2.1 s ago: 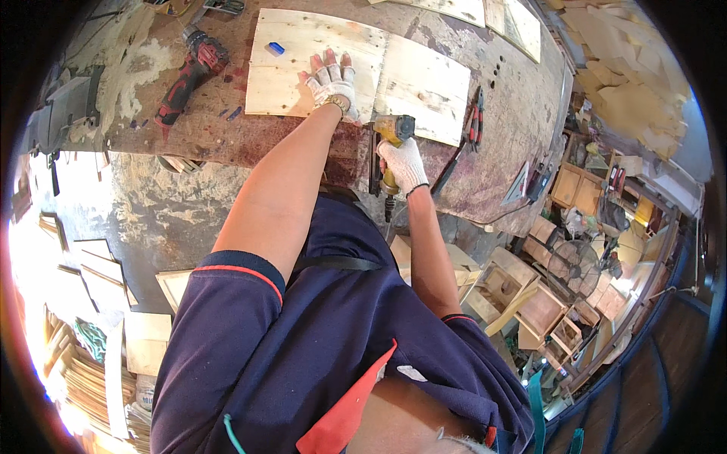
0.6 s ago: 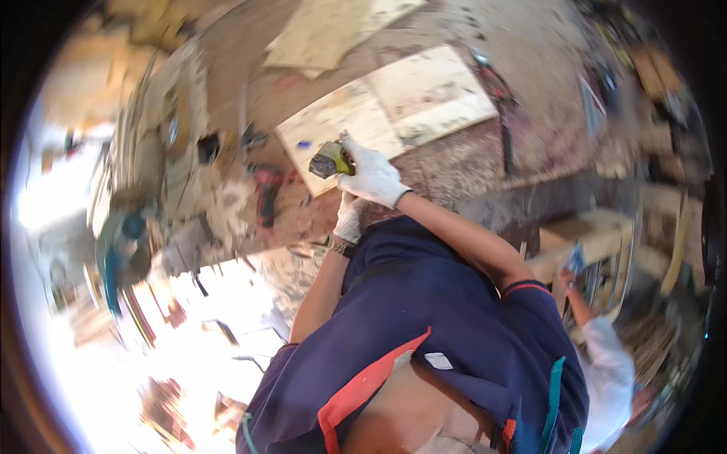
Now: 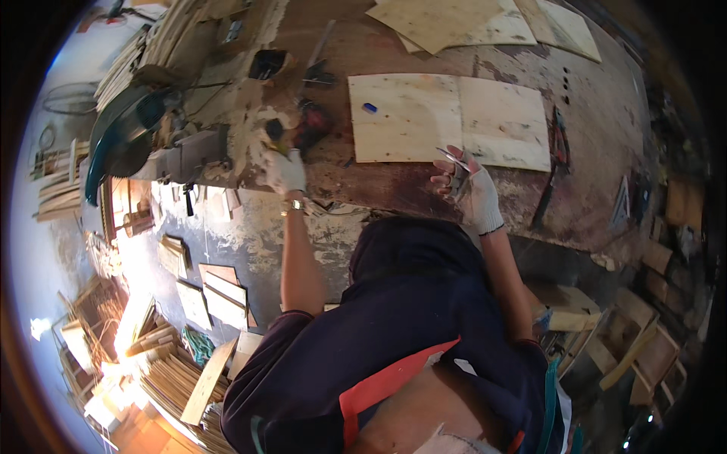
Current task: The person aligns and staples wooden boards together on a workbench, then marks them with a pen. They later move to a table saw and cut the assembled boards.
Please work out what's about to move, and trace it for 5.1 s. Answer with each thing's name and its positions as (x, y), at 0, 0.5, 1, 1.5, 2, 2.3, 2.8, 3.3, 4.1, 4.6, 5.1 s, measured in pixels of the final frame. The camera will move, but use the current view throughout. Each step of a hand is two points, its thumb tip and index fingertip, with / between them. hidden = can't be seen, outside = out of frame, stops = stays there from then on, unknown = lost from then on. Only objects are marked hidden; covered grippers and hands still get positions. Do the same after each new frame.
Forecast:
blue marker pen: (454, 160) (473, 176) (480, 190) (487, 166) (505, 164) (519, 166) (526, 175) (530, 156) (563, 137) (513, 142) (506, 153)
small blue pen cap: (369, 108) (369, 108) (372, 107) (432, 155) (452, 163) (441, 150) hidden hidden (345, 154) hidden hidden
thin tan plywood template marked 26: (432, 19) (432, 19) (432, 19) (432, 19) (432, 19) (432, 19) (438, 12) (469, 48) (459, 127) (428, 124) (424, 117)
left hand: (294, 147)/(271, 155) (303, 114)/(281, 113) (369, 112)/(367, 105) (427, 161)/(430, 154) (449, 169)/(448, 163) (438, 133)/(437, 141) (414, 51)/(416, 61) (424, 110)/(423, 117) (332, 140)/(351, 148) (381, 188)/(358, 163) (369, 165)/(358, 159)
right hand: (471, 157)/(449, 148) (495, 173)/(476, 171) (479, 186)/(473, 185) (491, 161)/(483, 164) (509, 153)/(499, 160) (514, 166)/(506, 156) (519, 171)/(513, 168) (518, 152)/(519, 148) (546, 131)/(542, 130) (498, 154)/(514, 137) (496, 164)/(503, 142)

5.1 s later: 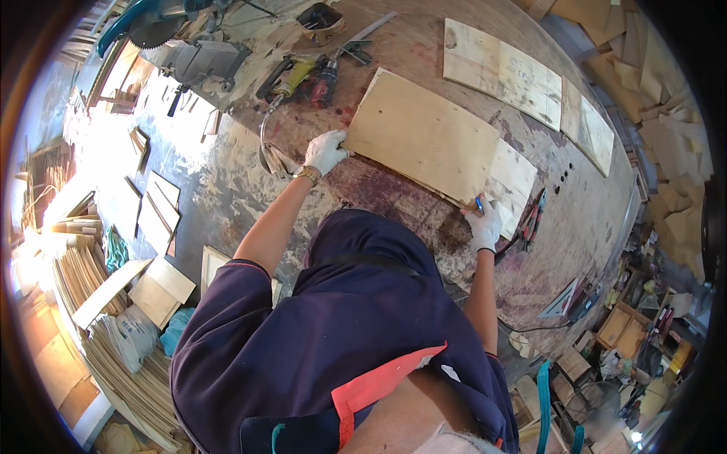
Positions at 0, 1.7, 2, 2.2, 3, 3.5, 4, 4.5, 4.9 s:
blue marker pen: (478, 205) (469, 198) (469, 196) (469, 198) (460, 198) (465, 202) (474, 207) stops
left hand: (351, 153)/(344, 142) (344, 155)/(341, 142) (345, 149)/(342, 139) (346, 148)/(344, 136) (340, 149)/(329, 142) (381, 91)/(367, 78) (387, 90)/(376, 85) (389, 91)/(379, 85) (399, 98)/(398, 91)
right hand: (464, 211)/(480, 195) (453, 209)/(475, 193) (455, 206)/(476, 191) (454, 206)/(476, 189) (450, 208)/(468, 186) (452, 209)/(472, 186) (460, 214)/(475, 191) stops

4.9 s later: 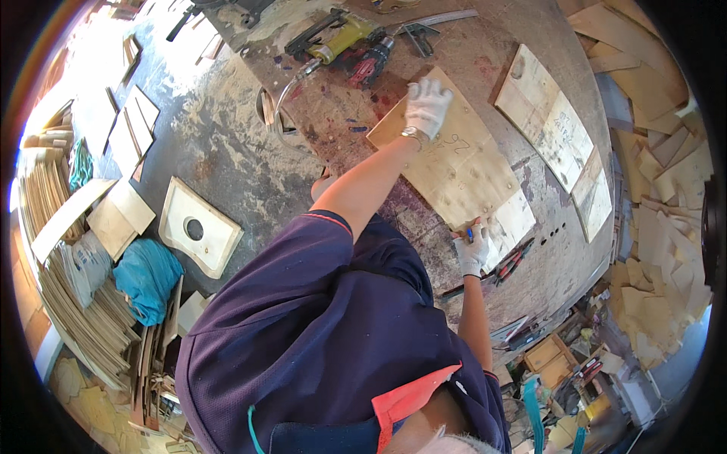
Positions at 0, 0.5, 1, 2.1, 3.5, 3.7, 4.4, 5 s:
blue marker pen: (469, 234) (463, 233) (453, 222) (493, 214) (472, 240) (477, 218) (476, 174) (461, 147)
thin tan plywood template marked 26: (450, 153) (443, 152) (442, 144) (445, 145) (448, 148) (448, 150) (267, 37) (193, 84)
left hand: (440, 102)/(441, 94) (470, 160)/(476, 147) (482, 192)/(497, 176) (474, 189)/(495, 171) (459, 192)/(471, 161) (390, 107)/(373, 95) (184, 142)/(196, 119) (175, 182)/(186, 170)
right hand: (454, 234)/(475, 217) (447, 234)/(470, 217) (445, 228)/(462, 215) (493, 209)/(492, 208) (466, 238)/(460, 238) (470, 217)/(464, 218) (473, 162)/(468, 161) (454, 139)/(453, 139)

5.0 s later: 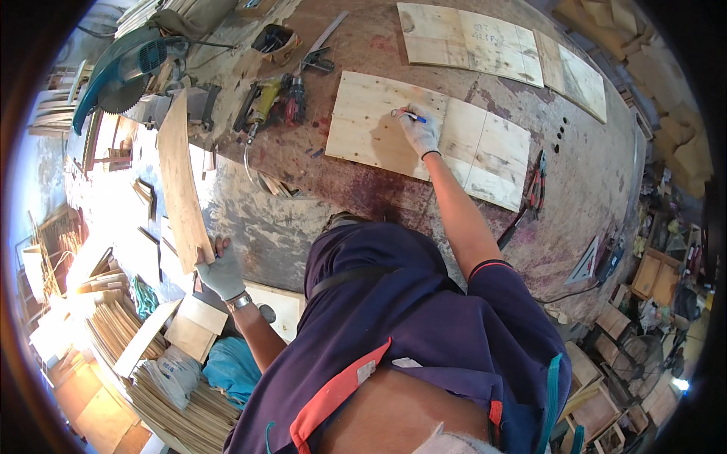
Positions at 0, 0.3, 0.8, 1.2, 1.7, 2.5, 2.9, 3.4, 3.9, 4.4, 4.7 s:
blue marker pen: (413, 116) (421, 118) (409, 148) (404, 131) (406, 133) (425, 136) (410, 148) (432, 147) (443, 142) (447, 144) (435, 156)
thin tan plywood template marked 26: (182, 182) (189, 180) (190, 176) (190, 175) (192, 177) (192, 177) (191, 177) (193, 178) (196, 169) (196, 169) (204, 161)
left hand: (197, 250)/(203, 240) (201, 246)/(206, 234) (200, 244)/(207, 231) (202, 242)/(208, 228) (203, 243)/(209, 230) (201, 241)/(207, 229) (202, 242)/(208, 232) (203, 242)/(209, 229) (205, 235)/(212, 223) (205, 235)/(211, 227) (218, 226)/(223, 218)
right hand: (401, 114)/(403, 115) (409, 114)/(413, 115) (399, 139)/(403, 137) (393, 126)/(396, 126) (395, 128)/(400, 130) (414, 128)/(416, 129) (400, 142)/(401, 140) (417, 136)/(419, 138) (429, 135)/(432, 136) (436, 134)/(439, 136) (425, 149)/(428, 149)

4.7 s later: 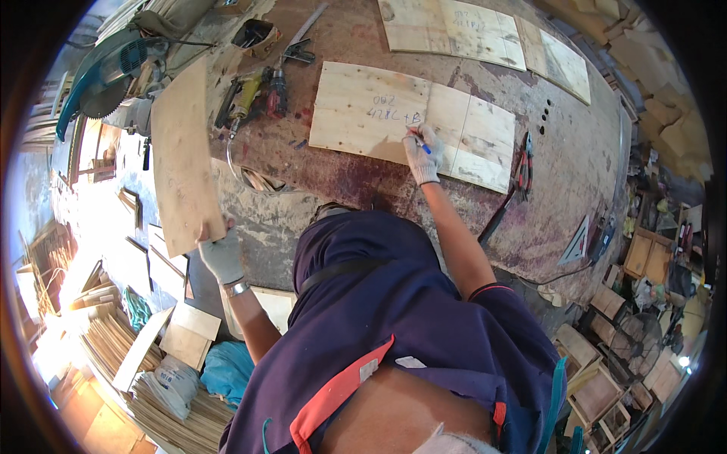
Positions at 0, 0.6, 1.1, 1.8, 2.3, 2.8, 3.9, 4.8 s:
blue marker pen: (420, 142) hidden hidden hidden hidden (486, 353) (540, 386) (582, 349)
small blue pen cap: hidden hidden (344, 138) (487, 339) hidden hidden hidden hidden
thin tan plywood template marked 26: (186, 159) (383, 121) (492, 207) (518, 323) (507, 334) (512, 328) (548, 356) (589, 328)
left hand: (204, 225)/(208, 216) (331, 191)/(332, 174) (348, 145)/(362, 139) (484, 337)/(489, 332) (479, 335)/(489, 334) (495, 336)/(495, 340) (562, 301)/(559, 304) (599, 320)/(597, 320)
right hand: (410, 136)/(413, 136) (435, 159)/(425, 149) (490, 284)/(490, 261) (476, 360)/(480, 357) (479, 370)/(479, 363) (492, 355)/(495, 349) (552, 374)/(548, 369) (582, 346)/(585, 343)

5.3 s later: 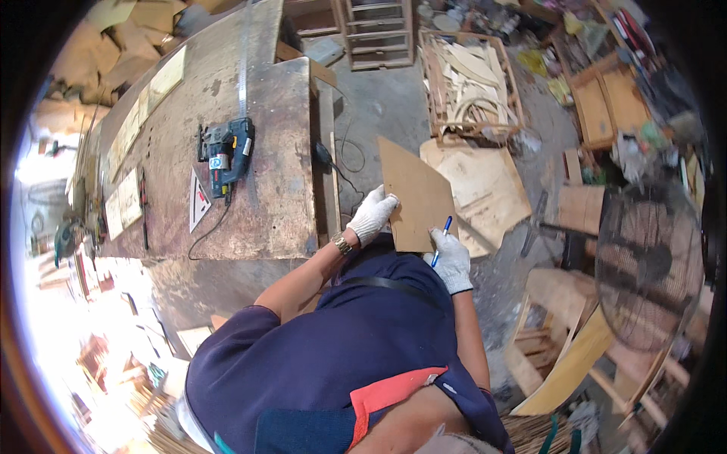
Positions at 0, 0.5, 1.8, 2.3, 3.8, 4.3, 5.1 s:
blue marker pen: (441, 242) (417, 111) (308, 44) hidden hidden hidden hidden
thin tan plywood template marked 26: (413, 195) (380, 92) (322, 69) (317, 81) hidden hidden hidden
left hand: (396, 198)/(401, 186) (371, 121)/(366, 102) (306, 105)/(276, 97) (310, 89)/(280, 91) (454, 239)/(460, 235) (425, 207)/(431, 204) (414, 278)/(417, 294)
right hand: (427, 253)/(432, 231) (397, 130)/(407, 87) (296, 47)/(305, 44) (316, 59)/(322, 50) (36, 163)/(40, 195) unknown

